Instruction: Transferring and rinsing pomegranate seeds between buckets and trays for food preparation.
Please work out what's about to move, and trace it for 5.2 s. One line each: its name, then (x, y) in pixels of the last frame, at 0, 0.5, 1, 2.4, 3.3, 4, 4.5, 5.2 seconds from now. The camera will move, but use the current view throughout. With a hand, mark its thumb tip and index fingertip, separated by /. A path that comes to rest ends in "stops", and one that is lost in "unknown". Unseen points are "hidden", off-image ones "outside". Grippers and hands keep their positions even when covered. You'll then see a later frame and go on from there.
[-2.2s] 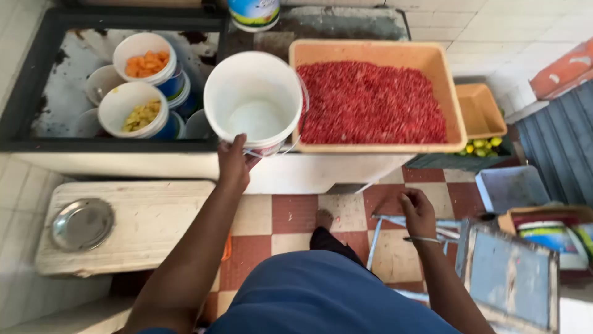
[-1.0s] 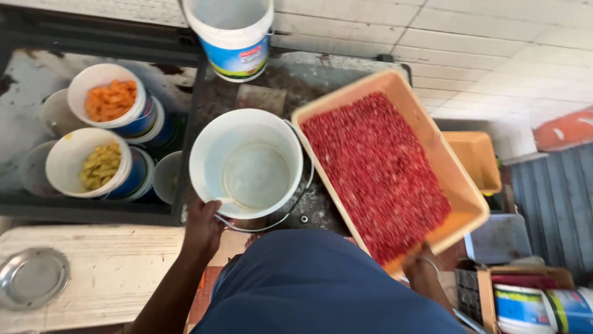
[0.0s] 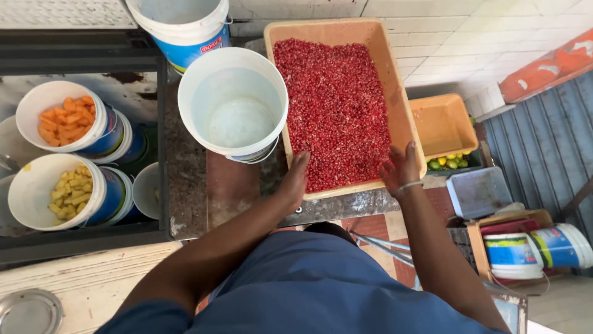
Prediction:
left hand: (306, 160)/(309, 153) (298, 133)/(299, 138) (324, 116)/(320, 119) (239, 86)/(236, 81) (344, 136)/(341, 130) (362, 144)/(359, 137) (367, 142)/(364, 137) (313, 133)/(293, 130)
right hand: (414, 146)/(386, 145) (394, 129)/(373, 133) (381, 109)/(355, 106) (275, 75)/(258, 77) (572, 106)/(529, 51) (471, 44)/(471, 11) outside (418, 69)/(399, 65)

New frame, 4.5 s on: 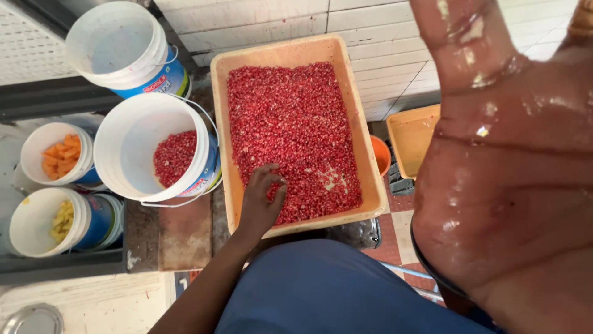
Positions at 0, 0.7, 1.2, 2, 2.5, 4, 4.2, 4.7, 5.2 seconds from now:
left hand: (282, 187)/(278, 181) (256, 167)/(241, 163) (253, 149)/(263, 153) (259, 152)/(274, 143) (113, 103)/(129, 82) (255, 161)/(254, 159) (260, 155)/(272, 149) (258, 152)/(273, 144) (190, 91)/(205, 75)
right hand: (465, 61)/outside (335, 104)/(329, 96) (317, 127)/(292, 128) (326, 147)/(298, 140) (192, 64)/(163, 60) (327, 136)/(312, 138) (314, 140)/(291, 138) (316, 146)/(291, 142) (263, 74)/(228, 61)

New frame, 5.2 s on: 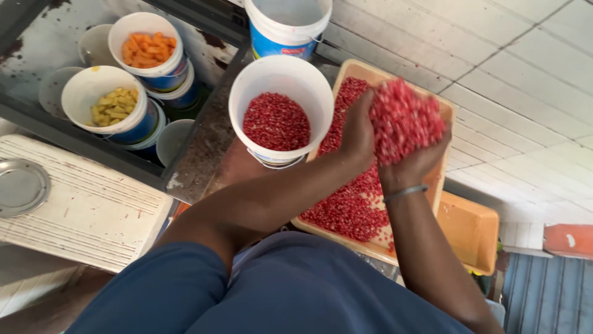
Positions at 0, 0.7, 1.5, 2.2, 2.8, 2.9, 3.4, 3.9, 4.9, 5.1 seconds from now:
left hand: (367, 93)/(386, 88) (342, 134)/(347, 136) (351, 137)/(346, 138) (359, 130)/(376, 130) (304, 87)/(301, 78) (340, 113)/(350, 110) (342, 130)/(332, 130) (363, 138)/(371, 139) (288, 62)/(316, 54) (274, 81)/(262, 81)
right hand: (449, 121)/(422, 93) (418, 157)/(412, 152) (401, 158)/(378, 144) (425, 160)/(401, 136) (358, 102)/(344, 96) (394, 130)/(380, 135) (421, 151)/(405, 147) (414, 153)/(396, 140) (366, 71)/(344, 62) (317, 86)/(303, 83)

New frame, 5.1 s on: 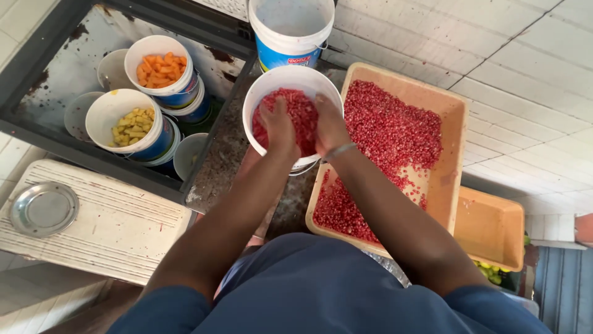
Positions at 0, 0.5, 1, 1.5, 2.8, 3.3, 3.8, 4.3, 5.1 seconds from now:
left hand: (279, 98)/(267, 97) (346, 200)/(324, 187) (355, 180)/(351, 167) (354, 164)/(354, 160) (358, 145)/(346, 146) (362, 129)/(356, 130) (380, 154)/(392, 159) (300, 65)/(320, 59) (359, 154)/(350, 150)
right hand: (321, 98)/(308, 96) (394, 224)/(402, 215) (395, 193)/(405, 184) (398, 172)/(378, 165) (428, 156)/(430, 155) (424, 133)/(399, 132) (429, 175)/(411, 161) (374, 74)/(344, 62) (424, 190)/(429, 186)

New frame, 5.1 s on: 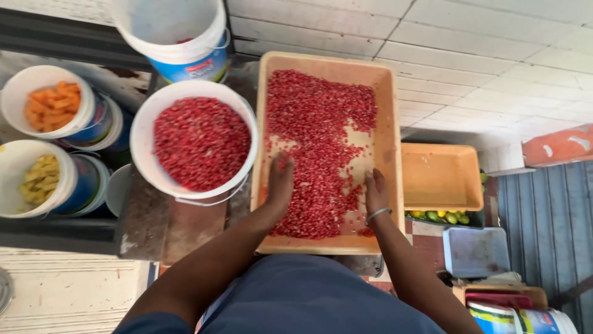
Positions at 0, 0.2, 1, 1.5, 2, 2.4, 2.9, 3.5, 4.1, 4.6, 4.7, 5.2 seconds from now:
left hand: (291, 158)/(284, 153) (289, 117)/(270, 112) (314, 151)/(327, 146) (183, 88)/(207, 69) (276, 175)/(283, 158) (293, 128)/(275, 124) (293, 94)/(285, 92) (313, 146)/(328, 142) (205, 117)/(201, 114) (306, 186)/(307, 174) (309, 180)/(305, 167) (300, 178)/(310, 173)
right hand: (368, 174)/(373, 166) (372, 128)/(372, 125) (362, 157)/(339, 149) (275, 73)/(251, 68) (323, 146)/(319, 144) (351, 153)/(370, 148) (336, 86)/(331, 85) (360, 151)/(344, 144) (212, 105)/(201, 105) (348, 144)/(349, 149) (351, 162)/(352, 152) (334, 181)/(317, 178)

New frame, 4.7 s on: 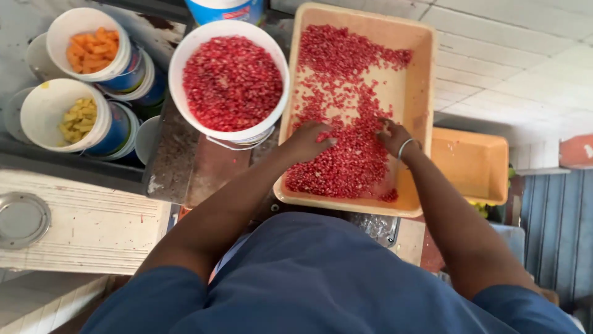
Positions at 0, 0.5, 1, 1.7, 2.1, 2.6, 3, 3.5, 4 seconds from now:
white plastic bucket with wire handle: (229, 83) (229, 83) (229, 83) (229, 83) (229, 83) (234, 100) (230, 114) (217, 80) (213, 78)
left hand: (335, 141)/(331, 129) (325, 141)/(336, 137) (324, 38)/(346, 30) (348, 70)/(329, 18) (286, 96)/(289, 74) (189, 121)/(189, 120) (182, 122)/(181, 121) (170, 81)/(169, 87) (137, 211)/(130, 208)
right hand: (377, 133)/(379, 123) (359, 149)/(341, 143) (394, 47)/(367, 33) (345, 24)/(314, 26) (364, 146)/(367, 139) (280, 88)/(285, 78) (278, 96)/(281, 100) (269, 77)/(270, 82) (267, 149)/(267, 155)

